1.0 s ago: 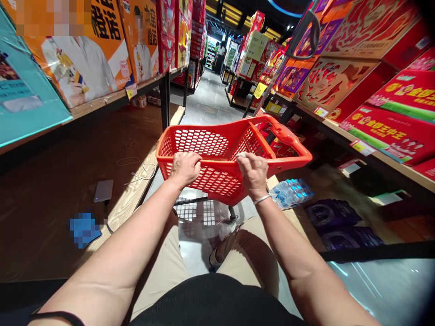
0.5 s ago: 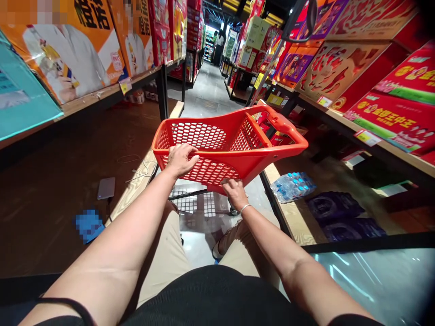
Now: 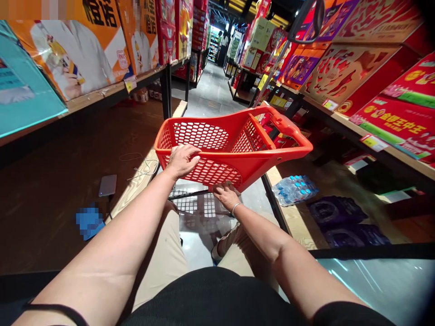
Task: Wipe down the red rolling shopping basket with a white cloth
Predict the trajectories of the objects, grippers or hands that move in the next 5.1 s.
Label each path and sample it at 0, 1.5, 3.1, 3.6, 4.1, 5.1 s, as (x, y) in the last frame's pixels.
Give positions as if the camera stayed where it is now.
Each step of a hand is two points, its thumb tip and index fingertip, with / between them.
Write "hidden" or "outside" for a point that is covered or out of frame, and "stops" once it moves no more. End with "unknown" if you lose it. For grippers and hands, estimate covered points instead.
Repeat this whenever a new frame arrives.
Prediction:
white cloth: (223, 187) (235, 153) (263, 155) (259, 169) (266, 163) (282, 146)
left hand: (198, 158)/(200, 154) (198, 159)/(198, 155) (215, 160)/(213, 151) (213, 159)/(211, 151) (209, 159)/(209, 152) (205, 156)/(207, 152)
right hand: (218, 195)/(211, 194) (240, 161)/(232, 154) (258, 167)/(253, 162) (258, 176)/(253, 171) unknown

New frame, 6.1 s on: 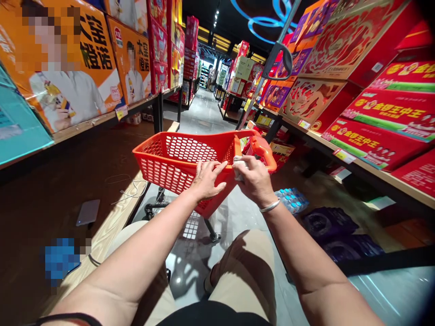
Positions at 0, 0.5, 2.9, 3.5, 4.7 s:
red rolling shopping basket: (200, 168) (198, 164) (180, 169) (182, 170) (187, 165)
white cloth: (239, 164) (256, 166) (227, 143) (253, 156) (255, 151)
left hand: (222, 184)/(226, 164) (217, 178)/(217, 162) (211, 189)/(205, 175) (208, 188)/(202, 174) (205, 180)/(201, 169)
right hand: (239, 174)/(233, 167) (255, 175)/(253, 165) (222, 149)/(221, 143) (253, 167)/(252, 147) (248, 152)/(249, 149)

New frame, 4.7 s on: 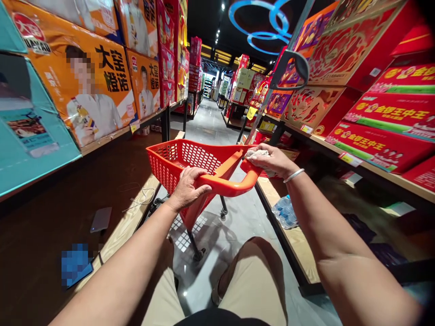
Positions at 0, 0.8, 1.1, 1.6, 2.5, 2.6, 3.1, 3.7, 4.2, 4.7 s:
red rolling shopping basket: (194, 172) (206, 174) (212, 169) (211, 174) (205, 175) (205, 175) (212, 173) (205, 174) (203, 175) (207, 173)
white cloth: (258, 157) (267, 161) (211, 179) (268, 161) (241, 157) (254, 163) (224, 171) (254, 164) (232, 178) (240, 182)
left hand: (211, 185)/(207, 175) (208, 172)/(202, 183) (199, 168)/(197, 180) unknown
right hand: (251, 158)/(252, 155) (265, 162)/(267, 155) (204, 196)/(198, 195) (261, 163)/(262, 157) (233, 160)/(234, 159) (245, 164)/(245, 161) (217, 186)/(212, 182) (245, 173)/(247, 165) (226, 188)/(229, 178) (236, 181)/(240, 173)

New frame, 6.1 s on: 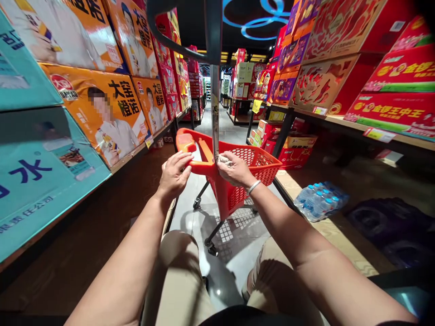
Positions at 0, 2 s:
red rolling shopping basket: (231, 172) (223, 204)
white cloth: (225, 161) (222, 189)
left hand: (192, 167)/(195, 157) (193, 164)/(182, 145)
right hand: (217, 164)/(217, 161) (215, 190)/(222, 185)

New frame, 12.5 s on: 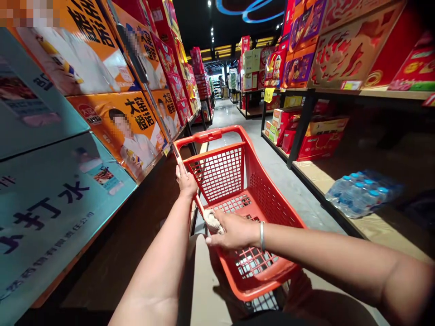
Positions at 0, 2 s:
red rolling shopping basket: (235, 208) (234, 191)
left hand: (188, 173)/(180, 161) (218, 194)/(202, 170)

